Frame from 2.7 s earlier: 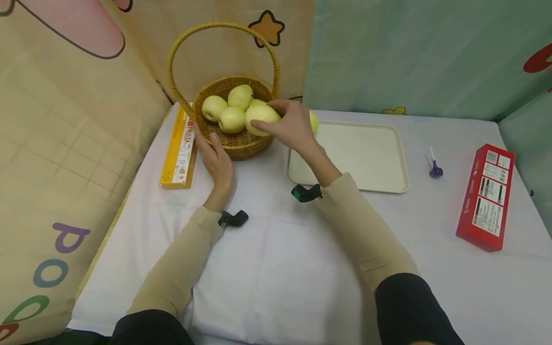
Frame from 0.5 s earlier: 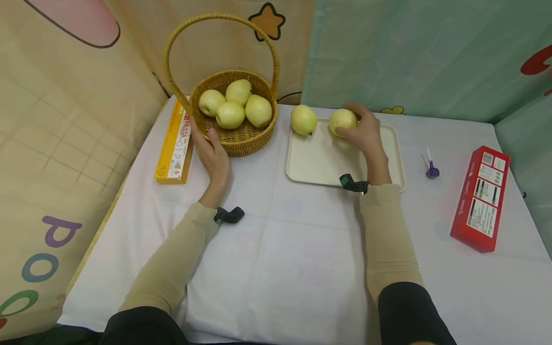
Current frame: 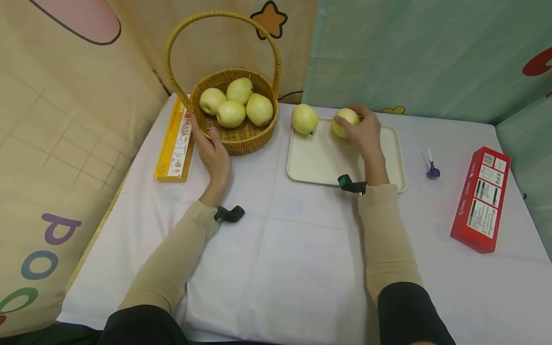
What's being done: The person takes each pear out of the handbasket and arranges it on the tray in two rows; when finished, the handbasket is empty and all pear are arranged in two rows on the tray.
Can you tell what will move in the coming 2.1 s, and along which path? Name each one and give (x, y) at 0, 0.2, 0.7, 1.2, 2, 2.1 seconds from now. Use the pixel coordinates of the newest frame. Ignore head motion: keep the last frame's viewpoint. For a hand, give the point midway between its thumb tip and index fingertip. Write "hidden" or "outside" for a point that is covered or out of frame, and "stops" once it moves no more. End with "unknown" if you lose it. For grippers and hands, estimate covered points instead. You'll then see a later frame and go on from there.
right hand: (343, 110) (346, 108) (348, 102) (328, 96) (269, 104) (263, 103)

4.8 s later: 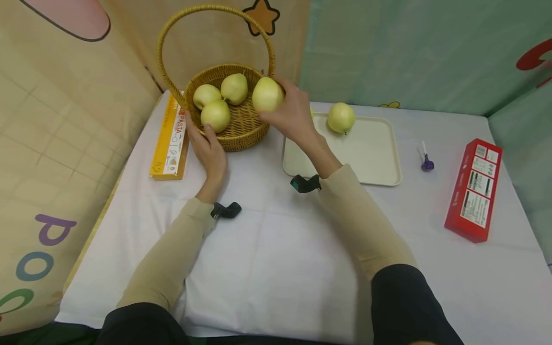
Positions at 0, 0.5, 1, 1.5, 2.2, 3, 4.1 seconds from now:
pale green pear: (267, 96) (304, 106) (336, 108) (374, 110) (381, 121) (385, 122) (385, 123)
right hand: (264, 93) (300, 104) (335, 104) (373, 106) (383, 114) (390, 103) (325, 104)

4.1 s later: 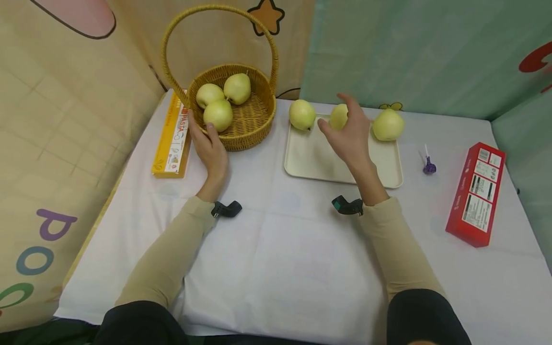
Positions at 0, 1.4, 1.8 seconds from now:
right hand: (328, 106) (222, 102) (217, 102)

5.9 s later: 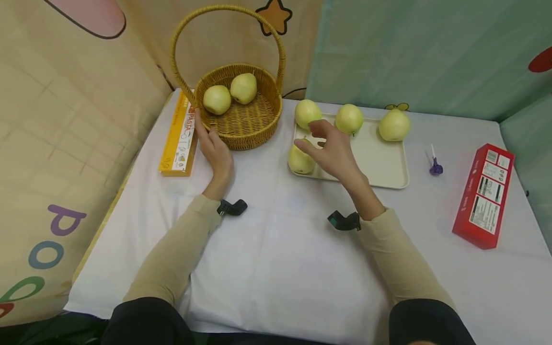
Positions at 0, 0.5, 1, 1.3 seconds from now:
right hand: (301, 134) (272, 111) (253, 94) (244, 86)

